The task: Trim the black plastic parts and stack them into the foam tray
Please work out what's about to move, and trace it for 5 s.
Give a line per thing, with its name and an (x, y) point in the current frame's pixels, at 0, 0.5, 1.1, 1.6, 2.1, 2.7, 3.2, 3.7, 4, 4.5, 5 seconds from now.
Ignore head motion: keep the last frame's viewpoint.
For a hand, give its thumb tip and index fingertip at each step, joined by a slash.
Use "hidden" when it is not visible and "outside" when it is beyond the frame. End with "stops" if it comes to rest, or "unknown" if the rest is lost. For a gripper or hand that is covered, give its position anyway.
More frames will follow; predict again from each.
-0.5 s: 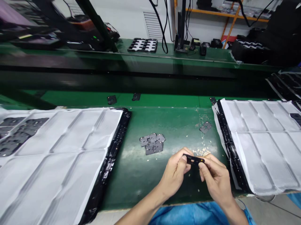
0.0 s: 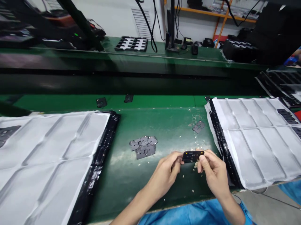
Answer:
flat black plastic part: (193, 156) (186, 156) (183, 160) (183, 162) (184, 171) (183, 178) (181, 176) (173, 179) (165, 178) (142, 177) (139, 179)
left hand: (182, 160)/(186, 164) (182, 154)/(186, 156) (179, 159)/(184, 156) unknown
right hand: (200, 155)/(195, 162) (198, 154)/(191, 149) (193, 163)/(189, 151) (190, 163)/(183, 153) (193, 175)/(185, 166) (191, 174)/(186, 174) (187, 168)/(185, 174) (181, 171)/(179, 174) (172, 168)/(172, 170) (148, 166)/(152, 168) (143, 170)/(147, 172)

